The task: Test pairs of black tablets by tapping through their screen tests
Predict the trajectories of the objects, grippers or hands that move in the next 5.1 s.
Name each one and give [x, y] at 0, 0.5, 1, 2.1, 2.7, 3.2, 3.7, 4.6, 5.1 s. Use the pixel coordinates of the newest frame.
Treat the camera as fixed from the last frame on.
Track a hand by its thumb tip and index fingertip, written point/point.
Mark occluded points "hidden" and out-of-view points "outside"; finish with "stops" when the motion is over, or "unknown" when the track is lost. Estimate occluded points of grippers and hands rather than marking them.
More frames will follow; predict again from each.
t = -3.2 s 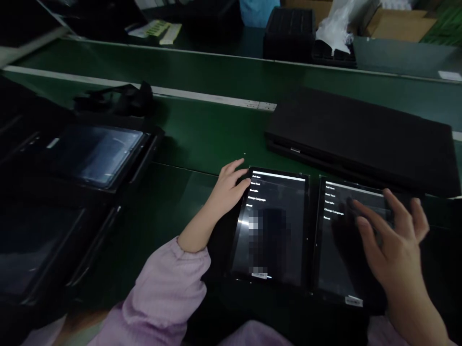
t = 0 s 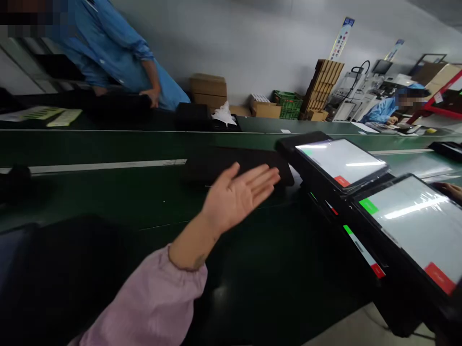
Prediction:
black tablet: hidden outside [93, 299] [114, 281] [143, 287] [151, 257] stops
black tablet: [11, 264] [11, 264] [199, 271] [221, 264] [237, 249] [236, 238] stops
black foam tray: [65, 274] [65, 274] [182, 271] [177, 277] [206, 270] [203, 250] stops
left hand: [236, 166]/[267, 168] [136, 297]/[159, 284] [23, 311]/[37, 288] [147, 219]/[151, 203] [25, 321]/[52, 305] [141, 264]/[106, 241] [106, 265]/[91, 248] [130, 312]/[109, 266] [111, 279]/[92, 258]

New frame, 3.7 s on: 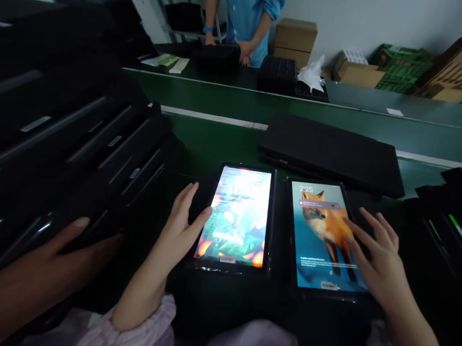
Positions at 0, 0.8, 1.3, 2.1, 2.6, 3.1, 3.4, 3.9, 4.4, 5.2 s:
left hand: [208, 205]/[197, 184] [219, 253]/[207, 205] [211, 220]/[198, 193] [208, 238]/[198, 201] [206, 241]/[198, 202] [205, 241]/[198, 205] [205, 241]/[198, 205] [206, 241]/[199, 204] [206, 241]/[199, 206] [207, 236]/[201, 205]

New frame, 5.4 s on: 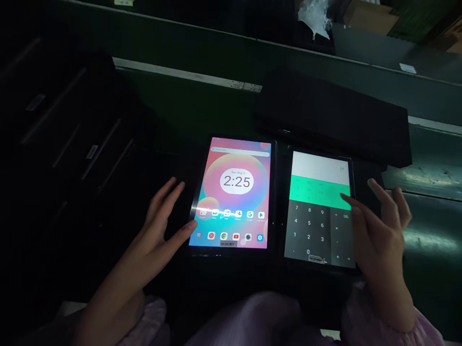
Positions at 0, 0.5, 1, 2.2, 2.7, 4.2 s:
left hand: [193, 214]/[183, 183] [193, 211]/[183, 183] [192, 207]/[185, 181] [189, 228]/[187, 185] [184, 220]/[183, 185] [190, 187]/[189, 162]
right hand: [351, 211]/[337, 199] [315, 224]/[301, 210] [357, 210]/[343, 199] [312, 226]/[296, 211] [263, 205]/[257, 193] [220, 209]/[209, 197]

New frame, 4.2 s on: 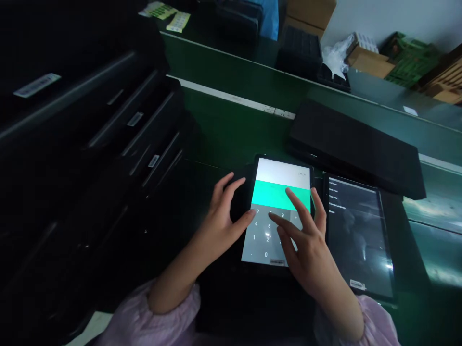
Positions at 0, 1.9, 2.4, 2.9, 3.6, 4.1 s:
left hand: [252, 206]/[244, 181] [255, 174]/[253, 160] [255, 169]/[252, 157] [253, 171]/[253, 160] [258, 166]/[254, 159] [258, 165]/[255, 158]
right hand: [282, 229]/[269, 216] [371, 216]/[355, 204] [394, 229]/[375, 216] [357, 245]/[344, 237] [374, 212]/[360, 200] [397, 212]/[377, 205]

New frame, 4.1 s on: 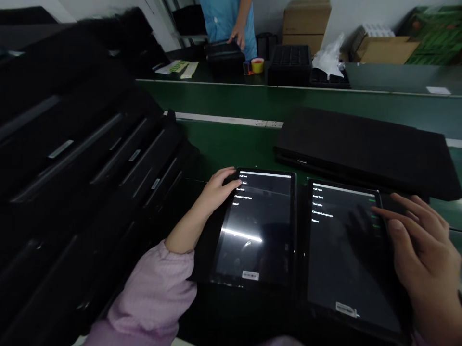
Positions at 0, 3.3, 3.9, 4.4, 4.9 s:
black tablet: hidden [334, 238] [340, 248] [336, 245] [341, 246]
left hand: [239, 180]/[240, 173] [284, 191]/[271, 169] [284, 187]/[281, 173] unknown
right hand: [392, 221]/[372, 213] [368, 241]/[374, 228] [361, 210]/[363, 203] [367, 226]/[373, 205] [374, 242]/[370, 218]

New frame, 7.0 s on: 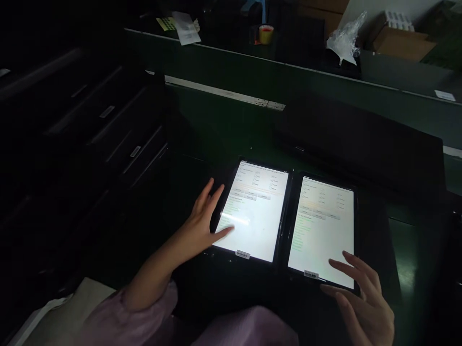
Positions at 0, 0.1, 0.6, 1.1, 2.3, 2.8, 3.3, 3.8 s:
left hand: [231, 224]/[223, 185] [229, 205]/[220, 175] [224, 229]/[216, 190] [234, 222]/[216, 187] [219, 228]/[213, 191] [221, 235]/[220, 199] unknown
right hand: [339, 292]/[322, 288] [334, 292]/[318, 288] [335, 280]/[319, 272] [339, 287]/[322, 282] [321, 276]/[310, 271] [322, 278]/[309, 271] [332, 276]/[318, 271] [356, 269]/[343, 261]

